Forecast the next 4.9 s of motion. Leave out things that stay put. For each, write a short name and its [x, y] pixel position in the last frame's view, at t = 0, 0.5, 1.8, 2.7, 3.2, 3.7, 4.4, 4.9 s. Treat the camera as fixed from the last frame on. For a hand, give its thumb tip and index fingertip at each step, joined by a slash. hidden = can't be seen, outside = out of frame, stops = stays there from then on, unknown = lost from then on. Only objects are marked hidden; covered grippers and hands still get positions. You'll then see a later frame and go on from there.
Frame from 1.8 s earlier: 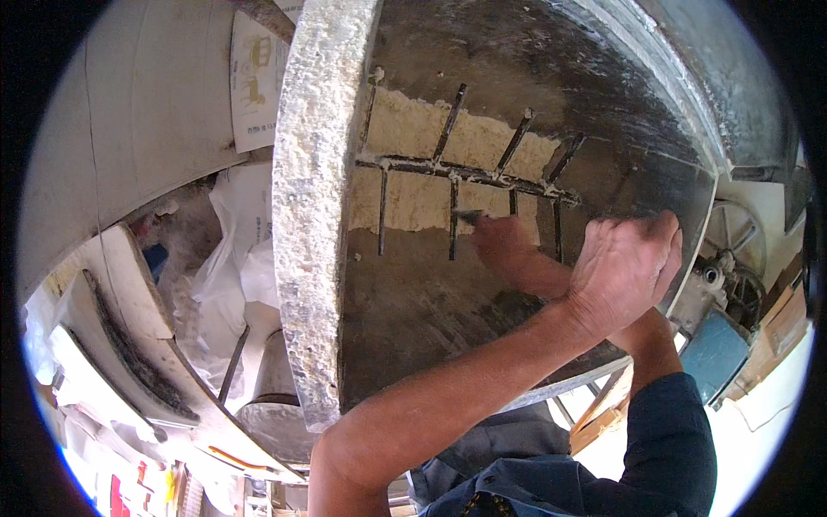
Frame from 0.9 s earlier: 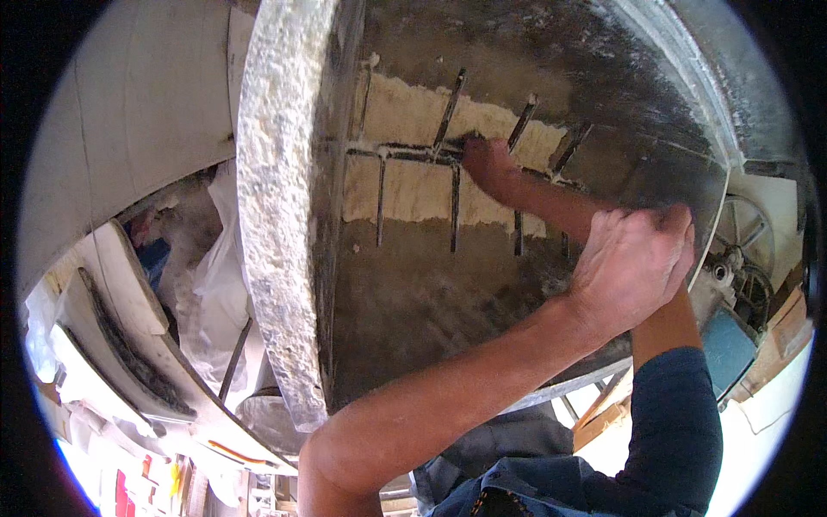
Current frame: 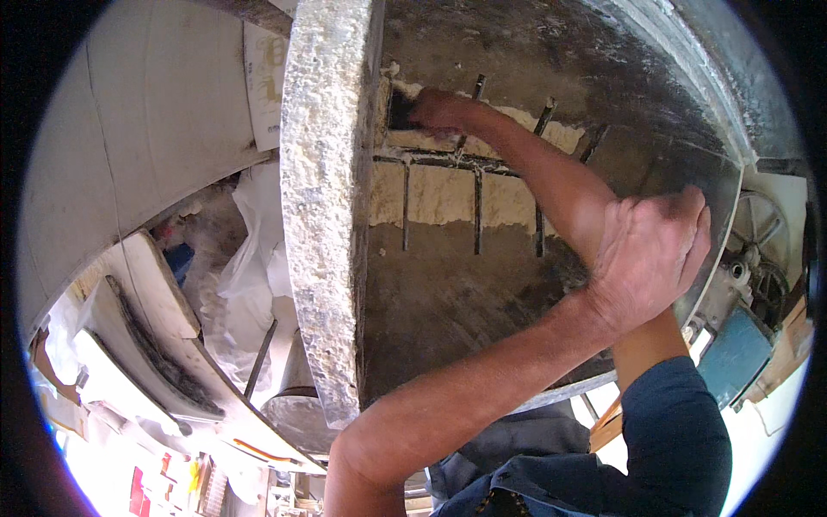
metal dough scraper: [403, 111] [390, 140] [405, 105] [384, 182] [415, 168] [405, 140] [412, 131] [422, 168]
left hand: [702, 218]/[688, 220] [699, 193]/[687, 202] [695, 220]/[686, 226] [694, 218]/[683, 227] [696, 213]/[679, 220] [693, 219]/[677, 226] [700, 192]/[686, 195] [694, 202]/[681, 209]
right hand: [426, 143]/[436, 141] [387, 182]/[393, 181] [385, 124]/[395, 124] [403, 200]/[406, 191] [420, 162]/[425, 181] [411, 142]/[416, 152] [424, 138]/[447, 142] [438, 195]/[438, 173]

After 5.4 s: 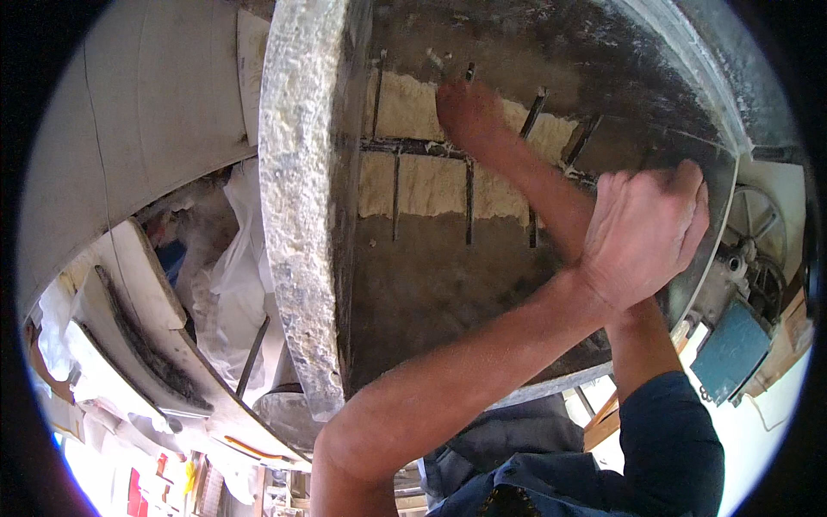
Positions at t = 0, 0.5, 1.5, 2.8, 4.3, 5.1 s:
metal dough scraper: [442, 71] [448, 133] [424, 168] [532, 93] [604, 149] [564, 207]
left hand: [697, 195]/[683, 196] [694, 159]/[680, 164] [697, 201]/[680, 206] [696, 200]/[679, 202] [666, 304]/[659, 298] [664, 302]/[654, 297]
right hand: [454, 113]/[452, 96] [456, 166]/[464, 161] [441, 175]/[438, 166] [559, 145]/[556, 138] [598, 176]/[598, 168] [572, 231]/[575, 224]

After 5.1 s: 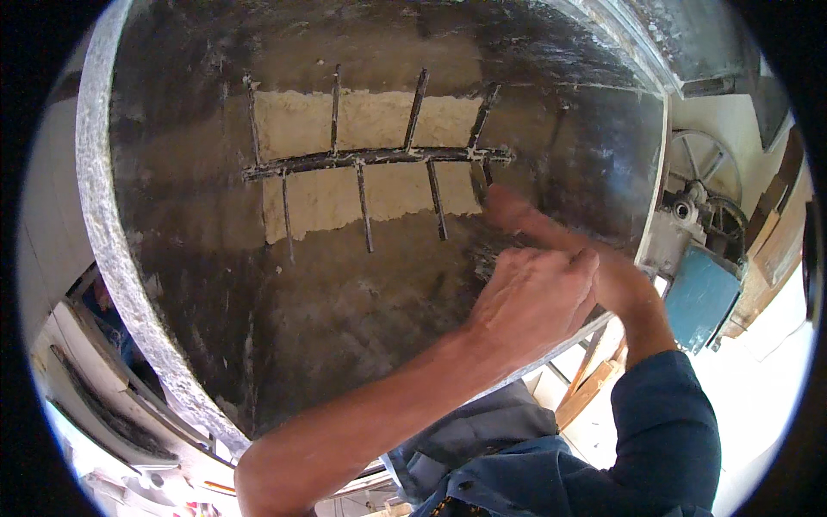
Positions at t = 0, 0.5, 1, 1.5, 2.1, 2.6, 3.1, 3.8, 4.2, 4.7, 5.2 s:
metal dough scraper: [479, 189] [481, 187] [483, 185] [407, 163] [446, 137] [449, 158] [453, 183] [441, 141] [460, 226] [462, 234] [448, 151]
left hand: [587, 281]/[573, 278] [587, 277]/[573, 276] [585, 273]/[568, 273] [587, 274]/[569, 270] [585, 266]/[571, 259] [577, 263]/[562, 258] [577, 275]/[559, 273] [579, 262]/[564, 255] [579, 271]/[567, 257] [564, 274]/[561, 259] [579, 267]/[566, 257]
right hand: [492, 212]/[496, 204] [492, 150]/[493, 145] [507, 181]/[502, 176] [383, 188]/[395, 179] [458, 142]/[460, 134] [481, 102]/[479, 97] [479, 202]/[471, 191] [461, 167]/[460, 152] [500, 241]/[488, 230] [496, 228]/[490, 218] [473, 174]/[461, 155]

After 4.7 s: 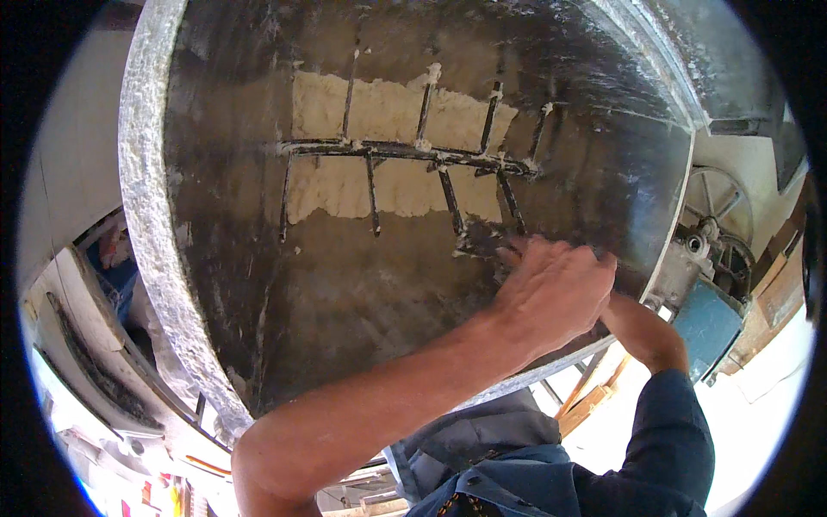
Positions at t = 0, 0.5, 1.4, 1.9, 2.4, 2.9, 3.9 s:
metal dough scraper: [483, 239] [481, 156] [498, 137] [505, 130] [489, 101] [476, 133] hidden
left hand: [586, 287]/[585, 272] [602, 281]/[591, 270] [600, 266]/[590, 256] [595, 273]/[584, 262] [595, 273]/[588, 261] [596, 274]/[587, 261] [596, 276]/[584, 268]
right hand: [518, 238]/[513, 227] [502, 182]/[494, 162] [477, 159]/[475, 151] [527, 154]/[514, 133] [504, 127]/[504, 120] [499, 156]/[497, 144] [527, 185]/[530, 178]

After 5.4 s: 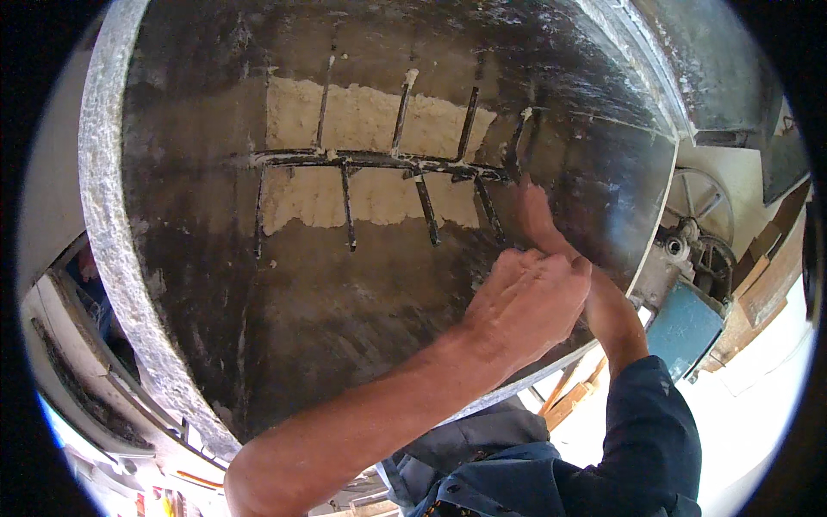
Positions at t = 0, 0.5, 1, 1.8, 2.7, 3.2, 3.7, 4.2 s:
metal dough scraper: [514, 163] [470, 163] [425, 177] [508, 182] [313, 151] [343, 141] [371, 133] [280, 156]
left hand: [573, 290]/[563, 278] [569, 291]/[561, 278] [560, 294]/[558, 275] [568, 285]/[560, 278] [604, 262]/[595, 245] [598, 253]/[586, 243] [596, 246]/[587, 236] [631, 178]/[609, 174]
right hand: [507, 200]/[510, 180] [485, 185]/[484, 184] [439, 208]/[443, 186] [514, 208]/[522, 205] [312, 198]/[314, 171] [381, 155]/[379, 146] [391, 152]/[397, 145] [312, 165]/[313, 150]

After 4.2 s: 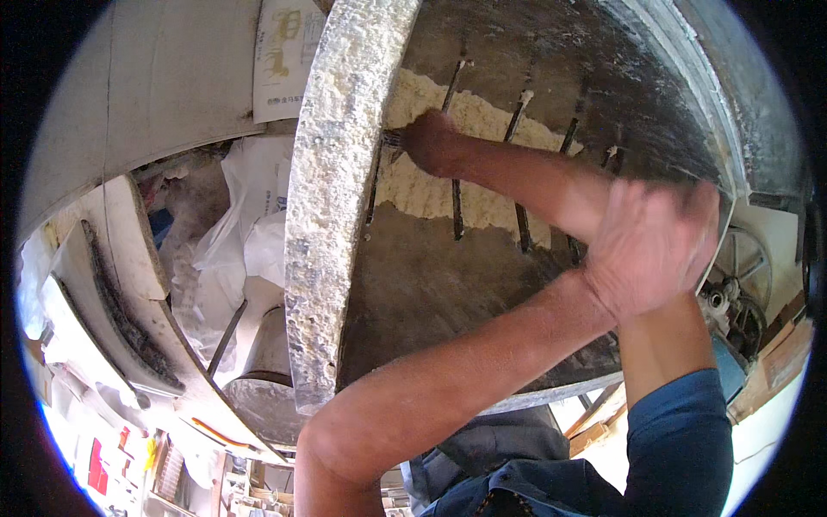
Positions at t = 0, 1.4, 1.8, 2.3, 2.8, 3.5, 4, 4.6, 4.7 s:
metal dough scraper: [395, 138] [390, 151] [407, 216] [377, 178] [376, 183] [377, 172] [381, 138] [389, 117] [398, 103]
left hand: [707, 215]/[694, 210] [688, 228]/[676, 227] [691, 228]/[678, 225] [684, 239]/[673, 226] [685, 233]/[672, 229] [686, 235]/[675, 220] [684, 232]/[671, 217] [686, 214]/[672, 200] [687, 216]/[675, 200]
right hand: [426, 155]/[426, 141] [401, 174]/[407, 173] [445, 213]/[432, 199] [377, 183]/[370, 160] [377, 168]/[373, 166] [372, 174]/[375, 166] [378, 137]/[385, 131] [419, 104]/[403, 95] [434, 96]/[418, 87]

